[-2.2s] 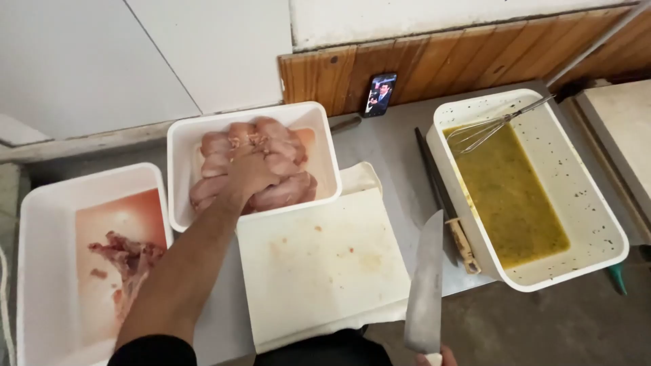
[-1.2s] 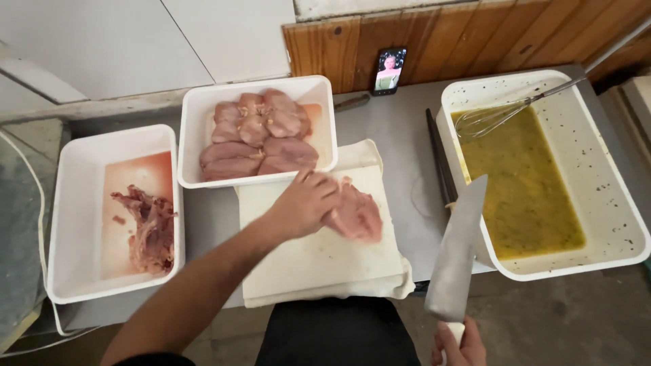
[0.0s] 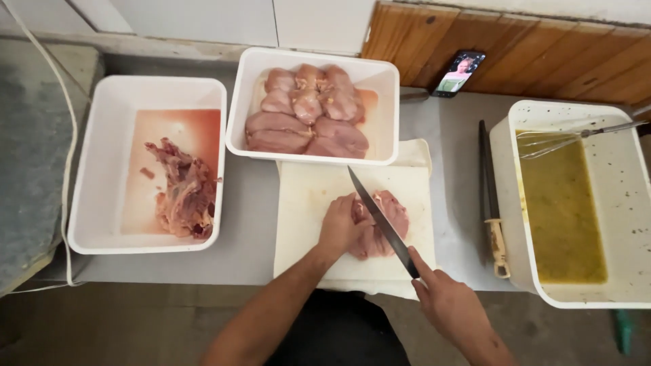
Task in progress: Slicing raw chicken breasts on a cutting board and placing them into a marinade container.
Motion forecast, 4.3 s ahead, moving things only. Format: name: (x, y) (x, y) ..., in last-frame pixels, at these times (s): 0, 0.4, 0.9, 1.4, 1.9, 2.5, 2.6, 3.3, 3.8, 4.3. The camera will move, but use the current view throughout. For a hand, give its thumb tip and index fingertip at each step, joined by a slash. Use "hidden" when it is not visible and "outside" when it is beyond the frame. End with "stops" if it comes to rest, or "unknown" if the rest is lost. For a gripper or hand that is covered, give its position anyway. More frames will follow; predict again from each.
large white-handled chef's knife: (389, 229) (392, 239) (380, 232) (399, 290) (404, 333) (427, 263) (422, 249) (405, 212) stops
metal wire whisk: (575, 135) (575, 135) (575, 135) (575, 135) (575, 135) (575, 135) (575, 135) (575, 135) (565, 138) (640, 155)
raw chicken breast: (378, 224) (377, 223) (378, 222) (375, 222) (371, 234) (355, 227) stops
raw chicken breast half: hidden hidden hidden hidden hidden (335, 198) (318, 198) (305, 201) stops
left hand: (367, 221)/(360, 206) (364, 219)/(359, 206) (362, 214)/(358, 208) (361, 214)/(355, 202) (398, 231)/(390, 223) (328, 198)/(319, 188) (313, 202)/(303, 200) (305, 206)/(286, 191) (328, 257)/(306, 246) (317, 265)/(297, 256)
right hand: (415, 286)/(412, 249) (418, 293)/(417, 257) (398, 282)/(399, 247) (427, 365)/(426, 322) outside/(452, 355) (439, 333)/(447, 304) (426, 314)/(434, 288) (555, 188)/(568, 175) (568, 142)/(570, 136) outside

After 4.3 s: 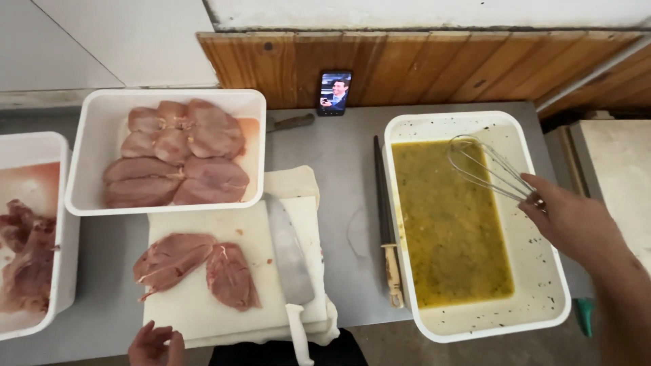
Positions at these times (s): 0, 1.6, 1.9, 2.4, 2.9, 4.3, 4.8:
large white-handled chef's knife: (291, 262) (291, 262) (291, 262) (291, 262) (291, 262) outside (363, 355)
metal wire whisk: (503, 177) (254, 225) (43, 221) (1, 170) (15, 169) stops
raw chicken breast: (232, 276) (232, 276) (232, 276) (232, 276) (232, 276) (280, 291) (291, 278)
left hand: (177, 333)/(153, 325) (47, 345)/(49, 323) (29, 358)/(28, 337) outside (118, 340)/(127, 314) (293, 267)/(303, 266) (279, 290)/(300, 267)
right hand: (524, 208)/(526, 178) (236, 263)/(257, 224) (74, 239)/(49, 209) (27, 168)/(17, 162) (231, 253)/(236, 230) outside outside

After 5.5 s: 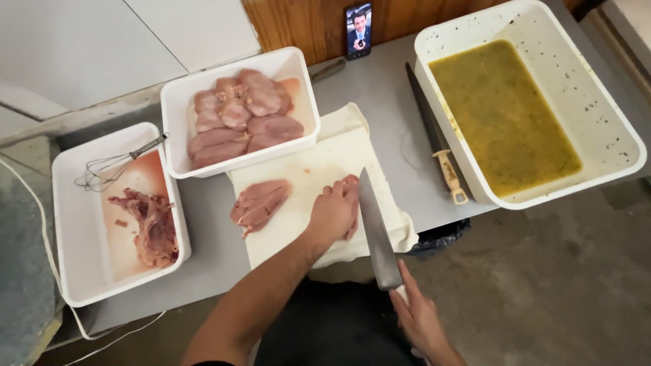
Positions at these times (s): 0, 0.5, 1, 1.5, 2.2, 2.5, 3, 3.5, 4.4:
large white-handled chef's knife: (379, 239) (343, 229) (362, 269) (340, 211) (345, 245) (347, 265) (364, 270) (331, 251) (339, 288)
raw chicken breast: (348, 203) (340, 208) (345, 205) (335, 208) (348, 197) (350, 198) (342, 207) (338, 206) (340, 201)
left hand: (351, 209)/(350, 181) (340, 213)/(338, 186) (341, 205)/(335, 190) (329, 191)/(326, 183) (369, 219)/(349, 185) (363, 213)/(349, 183) (320, 205)/(323, 208) (306, 207)/(308, 212) (295, 192)/(295, 195)
right hand: (394, 294)/(401, 262) (371, 283)/(378, 252) (392, 325)/(397, 292) (353, 256)/(364, 240) (353, 277)/(362, 280) (361, 305)/(372, 303) (380, 330)/(390, 323) (353, 301)/(364, 308) (356, 351)/(374, 350)

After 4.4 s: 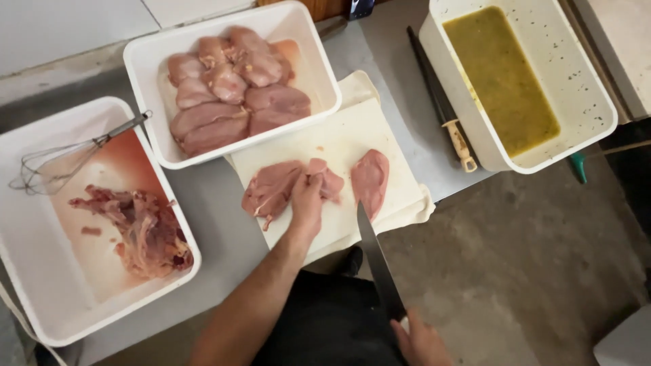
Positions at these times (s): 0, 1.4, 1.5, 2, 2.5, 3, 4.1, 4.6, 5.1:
large white-handled chef's knife: (379, 269) (468, 246) (460, 237) (422, 193) (412, 162) (401, 202) (381, 257) (396, 254) (376, 240)
raw chicken breast: (370, 182) (391, 200) (388, 201) (393, 188) (387, 182) (390, 186) (394, 182) (381, 186) (379, 188)
thin raw chicken slice: (324, 180) (347, 147) stops
left hand: (319, 176)/(319, 179) (404, 195)/(395, 196) (398, 199)/(395, 201) (399, 170)/(407, 159) (408, 210)/(398, 173) (412, 208)/(405, 172) (401, 199)/(396, 172) (340, 178)/(344, 178) (331, 178)/(334, 184)
right hand: (393, 324)/(407, 319) (469, 307)/(476, 309) unknown

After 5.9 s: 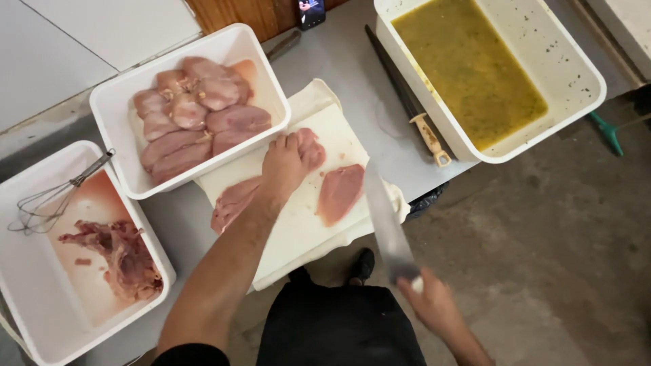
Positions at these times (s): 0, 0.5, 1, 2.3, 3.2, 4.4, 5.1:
large white-handled chef's knife: (390, 232) (380, 152) (378, 179) (390, 280) (355, 233) (408, 271) (380, 200)
raw chicken breast: (340, 193) (351, 186) (350, 186) (355, 183) (342, 189) (353, 190) (352, 184)
thin raw chicken slice: hidden hidden hidden hidden (318, 186) (301, 155) (301, 155)
left hand: (308, 150)/(297, 138) (376, 201)/(360, 169) (384, 203)/(366, 166) (363, 175)/(358, 176) (310, 171)/(311, 195) (362, 185)/(369, 178) (352, 201)/(338, 192)
right hand: (399, 279)/(406, 280) (378, 186)/(383, 193) (375, 201)/(388, 198) (410, 325)/(416, 323) (367, 273)/(375, 274) (413, 329)/(431, 335) (383, 241)/(391, 238)

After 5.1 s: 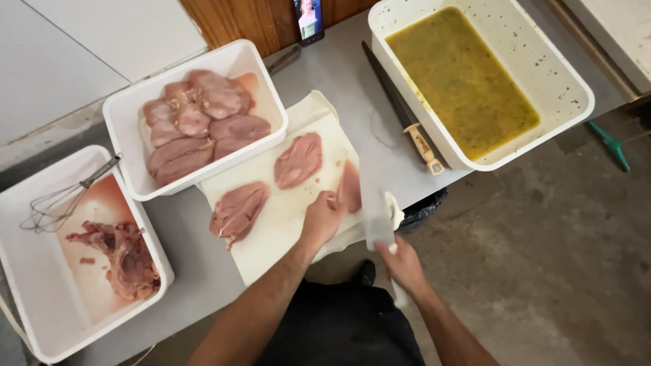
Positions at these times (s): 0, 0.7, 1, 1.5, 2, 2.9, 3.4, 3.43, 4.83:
large white-handled chef's knife: (374, 203) (367, 209) (363, 220) (363, 231) (365, 248) (375, 236) (419, 255) (424, 259) (417, 205)
raw chicken breast: (349, 188) (345, 192) (345, 193) (350, 192) (351, 188) (351, 192) (354, 188) (354, 188) (319, 149)
left hand: (347, 205)/(335, 196) (369, 213)/(341, 177) (369, 216)/(341, 176) (367, 213)/(338, 174) (363, 206)/(338, 175) (325, 192)/(325, 201) (352, 210)/(357, 200) (352, 206)/(357, 199) (325, 156)/(317, 159)
right hand: (377, 244)/(385, 241) (365, 243)/(375, 249) (359, 251)/(370, 260) (364, 264)/(370, 271) (370, 279)/(378, 288) (383, 272)/(388, 281) (427, 293)/(431, 304) (430, 294)/(435, 307) (425, 245)/(428, 247)

